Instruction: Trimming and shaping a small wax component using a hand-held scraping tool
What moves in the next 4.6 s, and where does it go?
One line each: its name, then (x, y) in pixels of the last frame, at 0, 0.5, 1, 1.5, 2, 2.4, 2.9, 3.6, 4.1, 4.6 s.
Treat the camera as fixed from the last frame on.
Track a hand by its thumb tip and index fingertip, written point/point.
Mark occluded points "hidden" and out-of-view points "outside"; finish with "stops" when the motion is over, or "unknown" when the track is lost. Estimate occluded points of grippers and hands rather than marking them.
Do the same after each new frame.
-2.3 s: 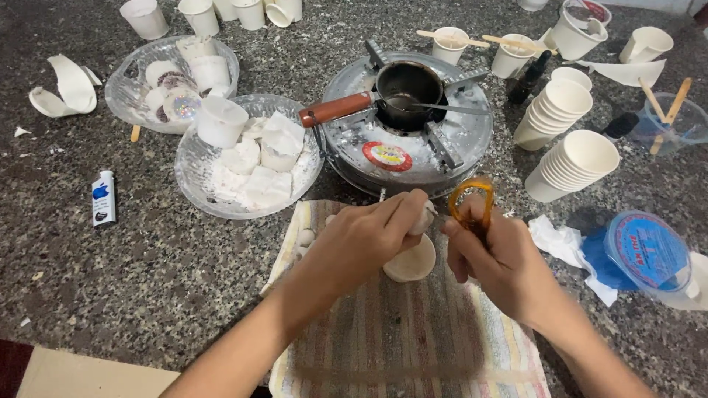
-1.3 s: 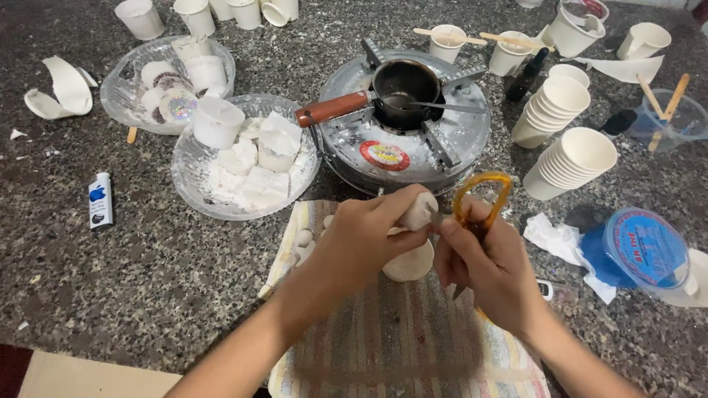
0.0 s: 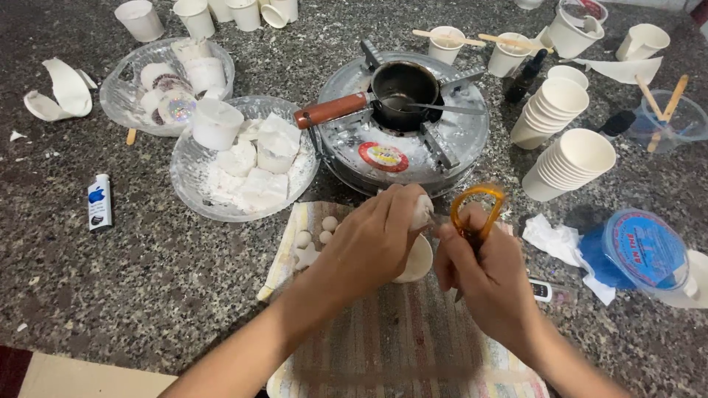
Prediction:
left hand: (407, 224)/(421, 199) (421, 221)/(423, 197) (417, 224)/(422, 195) (412, 220)/(417, 196) (409, 226)/(416, 200) (414, 224)/(417, 200) (415, 223)/(417, 197) (423, 223)/(422, 195) stops

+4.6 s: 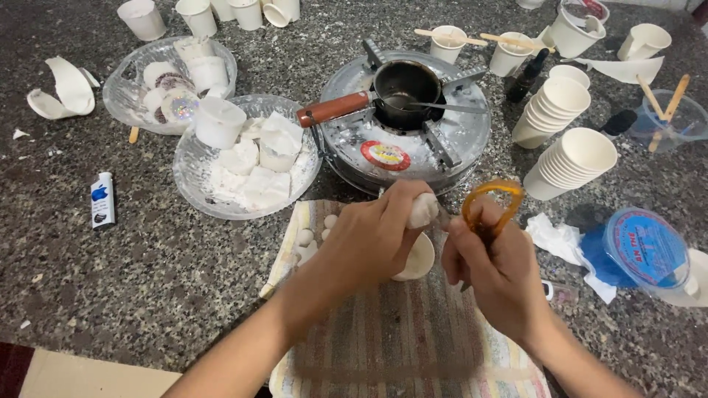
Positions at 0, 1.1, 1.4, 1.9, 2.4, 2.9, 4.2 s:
left hand: (427, 220)/(425, 197) (419, 222)/(421, 202) (404, 225)/(422, 201) (416, 230)/(421, 202) (426, 224)/(426, 201) (416, 216)/(428, 201) (419, 224)/(425, 205)

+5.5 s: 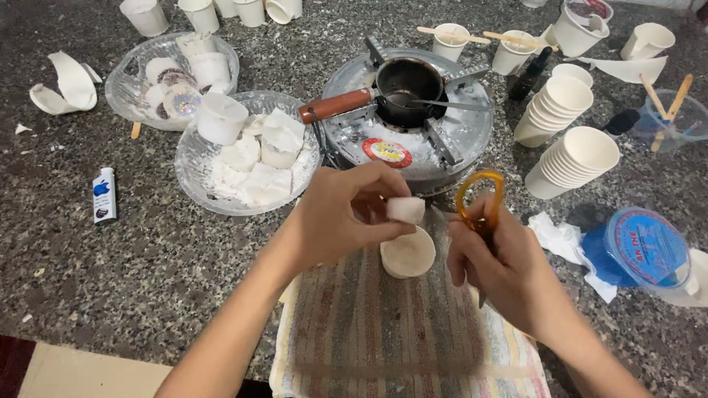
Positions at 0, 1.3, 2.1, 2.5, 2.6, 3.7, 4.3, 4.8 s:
left hand: (407, 227)/(402, 202) (411, 222)/(426, 200) (415, 222)/(423, 221) (415, 220)/(424, 217) (416, 220)/(423, 215) (406, 217)/(423, 200) (411, 223)/(422, 197) (413, 220)/(423, 203)
right hand: (453, 225)/(464, 242) (460, 224)/(448, 219) (457, 226)/(460, 230) (456, 226)/(458, 232) (456, 225)/(457, 233) (450, 224)/(453, 235) (454, 227)/(460, 232) (450, 228)/(452, 231)

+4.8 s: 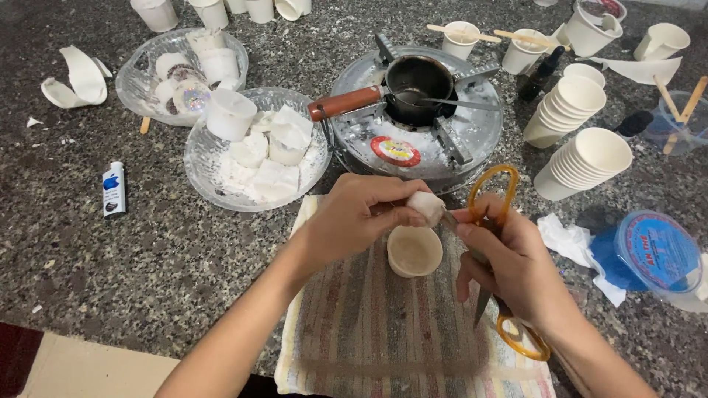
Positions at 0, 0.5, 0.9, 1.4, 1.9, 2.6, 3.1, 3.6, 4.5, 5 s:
small white wax piece: (426, 208) (428, 207) (426, 206) (423, 202) (423, 205) (417, 203) (412, 209) (412, 213) (415, 228) (420, 234)
orange-handled scissors: (489, 235) (485, 241) (484, 241) (482, 239) (481, 237) (467, 231) (486, 220) (482, 223) (486, 260) (480, 240)
left hand: (422, 217)/(433, 200) (426, 216)/(433, 206) (423, 213)/(432, 202) (419, 212)/(427, 189) (420, 217)/(426, 197) (413, 215)/(421, 188) (408, 208)/(425, 213) (410, 216)/(424, 212) (430, 226)/(415, 243) (435, 240)/(409, 243)
right hand: (459, 225)/(461, 229) (458, 224)/(462, 230) (457, 226)/(461, 234) (452, 227)/(457, 241) (455, 226)/(452, 235) (438, 241)/(444, 255) (460, 230)/(465, 247) (455, 233)/(452, 230) (458, 242)/(459, 245) (453, 234)/(451, 243)

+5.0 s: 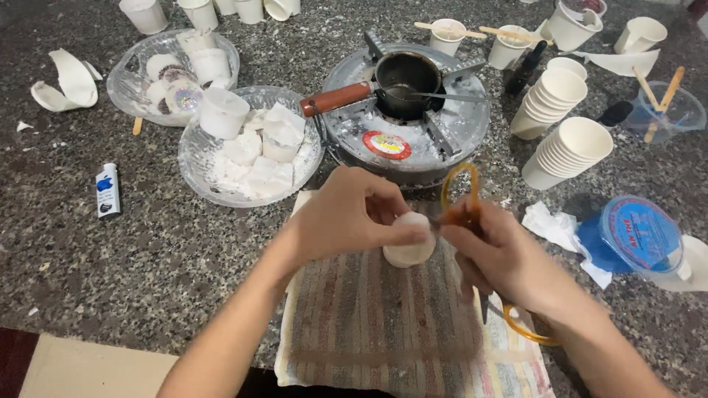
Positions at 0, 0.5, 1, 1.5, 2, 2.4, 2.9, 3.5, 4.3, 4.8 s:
small white wax piece: (412, 228) (395, 203) (381, 185) stops
orange-handled scissors: (470, 232) (471, 238) (446, 246) (475, 225) (481, 212) (464, 241) (473, 230) (498, 208) (486, 209) (457, 221)
left hand: (426, 233)/(401, 237) (408, 203)/(394, 214) (393, 181)/(383, 184) (395, 190)/(382, 188) stops
right hand: (444, 228)/(443, 237) (455, 249)/(456, 236) (439, 256)/(438, 239) (445, 225)/(445, 227) (451, 218)/(454, 215) (441, 248)/(435, 224) (453, 239)/(449, 230) (457, 221)/(461, 210) (449, 225)/(453, 217) (430, 226)/(438, 230)

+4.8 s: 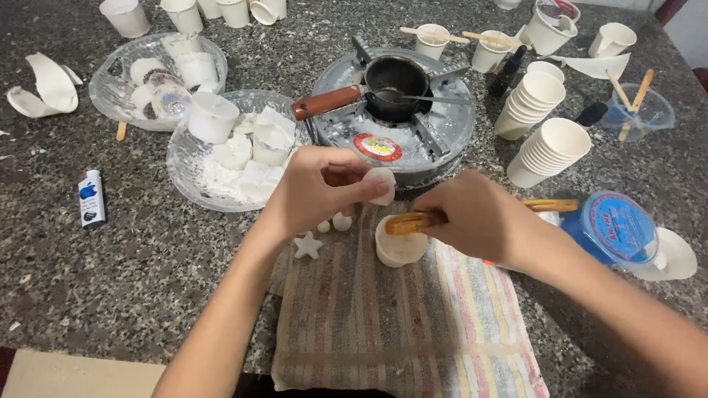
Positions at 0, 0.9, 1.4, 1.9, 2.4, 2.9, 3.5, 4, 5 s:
small white wax piece: (379, 186) (377, 182) (377, 182) (376, 183) (376, 182) (388, 203) (389, 195) (392, 201) (392, 184)
orange-handled scissors: (448, 219) (486, 235) (453, 219) (485, 228) (484, 224) (457, 223) (455, 228) (463, 221) (484, 190)
left hand: (387, 188)/(377, 185) (385, 182)/(379, 182) (382, 184)/(376, 181) (385, 184)/(380, 178) (385, 184)/(381, 177) (391, 208)/(385, 196) (385, 209)/(387, 183) (388, 215)/(389, 186) (390, 199)/(397, 168)
right hand: (422, 224)/(430, 229) (476, 247)/(458, 222) (426, 232)/(420, 227) (451, 240)/(443, 222) (463, 235)/(459, 218) (434, 229)/(439, 230) (416, 232)/(414, 225) (416, 223)/(412, 218) (465, 204)/(452, 206)

